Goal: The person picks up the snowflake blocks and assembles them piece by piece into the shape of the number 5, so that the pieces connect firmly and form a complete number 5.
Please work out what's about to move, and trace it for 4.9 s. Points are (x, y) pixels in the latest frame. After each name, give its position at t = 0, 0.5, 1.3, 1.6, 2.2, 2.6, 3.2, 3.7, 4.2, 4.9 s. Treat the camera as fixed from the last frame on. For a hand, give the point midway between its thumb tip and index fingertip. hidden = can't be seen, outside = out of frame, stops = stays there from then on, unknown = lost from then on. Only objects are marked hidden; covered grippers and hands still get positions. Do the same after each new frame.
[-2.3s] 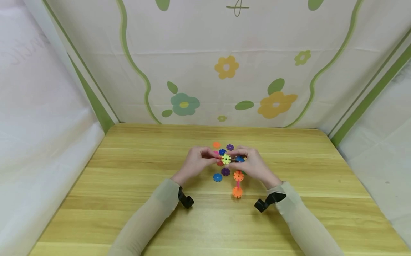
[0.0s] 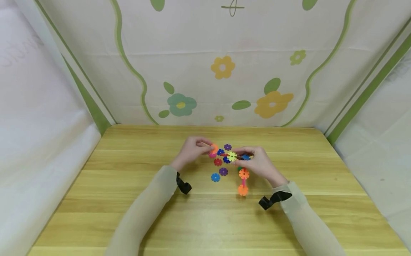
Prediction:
multicolored snowflake block assembly: (232, 156) (231, 157) (229, 159) (229, 160) (228, 158) (225, 156) (210, 148) (203, 146) stops
orange snowflake block: (215, 149) (216, 155) (217, 158) (216, 159) (217, 163) (216, 164) (205, 160) (202, 157) stops
left hand: (213, 148) (213, 154) (214, 157) (214, 159) (216, 164) (216, 168) (205, 163) (203, 161) (202, 160) (198, 155)
right hand: (232, 158) (231, 158) (229, 161) (229, 162) (229, 158) (233, 150) (239, 154) (230, 138) (226, 145) (213, 179)

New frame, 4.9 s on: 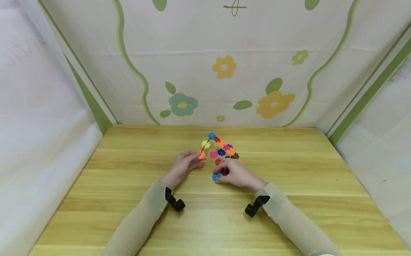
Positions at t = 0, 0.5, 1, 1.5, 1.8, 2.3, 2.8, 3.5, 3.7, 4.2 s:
light blue snowflake block: (216, 177) (218, 177) (217, 179) (216, 173) (217, 158) (213, 157) (212, 158) stops
right hand: (214, 179) (216, 179) (217, 180) (216, 174) (218, 159) (215, 158) (213, 160) (227, 165) (228, 170) (227, 174)

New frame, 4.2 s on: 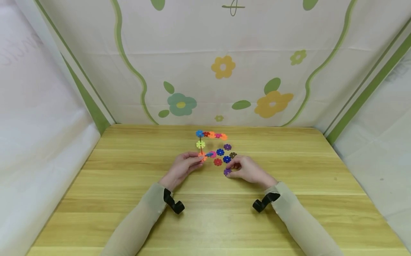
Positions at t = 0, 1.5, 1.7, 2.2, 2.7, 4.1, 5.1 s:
multicolored snowflake block assembly: (200, 144) (203, 147) (203, 146) (201, 146) (200, 147) (201, 171) (204, 169)
orange snowflake block: (202, 156) (205, 159) (205, 158) (204, 158) (205, 158) (214, 170) (216, 164)
purple snowflake block: (227, 171) (219, 155) (219, 155) (218, 154) (217, 151) (211, 155) (209, 152)
left hand: (200, 158) (203, 161) (203, 160) (203, 160) (204, 160) (209, 157) (207, 154)
right hand: (226, 174) (220, 153) (219, 154) (218, 154) (219, 153) (214, 154) (218, 164)

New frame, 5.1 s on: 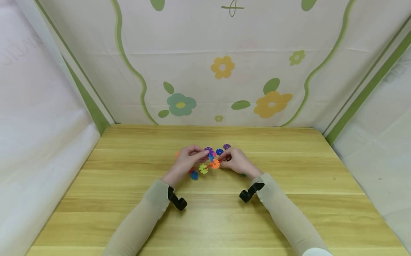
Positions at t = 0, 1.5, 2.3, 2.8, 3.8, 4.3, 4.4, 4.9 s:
multicolored snowflake block assembly: (204, 169) (201, 175) (202, 175) (200, 177) (196, 172) stops
orange snowflake block: (215, 164) (213, 173) (215, 174) (214, 175) (209, 169) stops
light blue snowflake block: (211, 157) (213, 165) (214, 166) (213, 167) (208, 161) stops
purple snowflake block: (209, 151) (211, 159) (213, 160) (213, 162) (208, 155) stops
left hand: (207, 153) (210, 160) (212, 160) (211, 161) (206, 156) stops
right hand: (218, 164) (219, 152) (219, 150) (219, 153) (215, 146) (211, 153) stops

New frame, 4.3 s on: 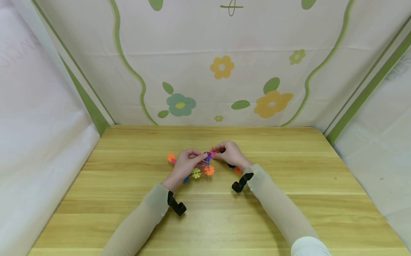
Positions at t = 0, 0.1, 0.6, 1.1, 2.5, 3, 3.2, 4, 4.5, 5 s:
multicolored snowflake block assembly: (196, 173) (197, 173) (197, 174) (197, 174) (198, 174) (199, 175) (199, 173) (210, 179) (208, 181) (207, 181)
orange snowflake block: (209, 170) (209, 170) (210, 171) (210, 172) (211, 173) (212, 172) (212, 170) (221, 170) (219, 173) (218, 173)
pink snowflake block: (213, 154) (213, 154) (213, 156) (215, 157) (218, 147) (218, 148) (217, 145) (216, 145) (213, 148) (210, 149)
left hand: (204, 157) (205, 157) (206, 157) (206, 158) (207, 158) (208, 158) (208, 157) (212, 161) (210, 150) (208, 150)
right hand: (211, 154) (211, 155) (212, 155) (213, 158) (217, 143) (216, 144) (217, 143) (216, 144) (214, 147) (221, 145)

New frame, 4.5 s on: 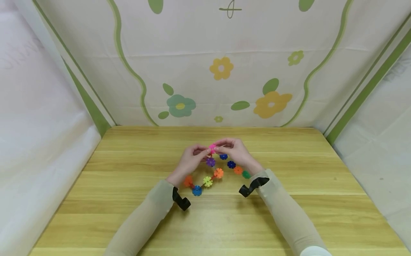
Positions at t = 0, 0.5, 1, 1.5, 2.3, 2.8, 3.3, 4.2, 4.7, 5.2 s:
dark blue snowflake block: (223, 156) (223, 156) (223, 155) (225, 153) (220, 146) (218, 147) stops
right hand: (214, 147) (221, 146) (223, 155) (225, 155) (221, 146) (219, 147) (218, 146) (216, 142) (218, 142) (232, 142)

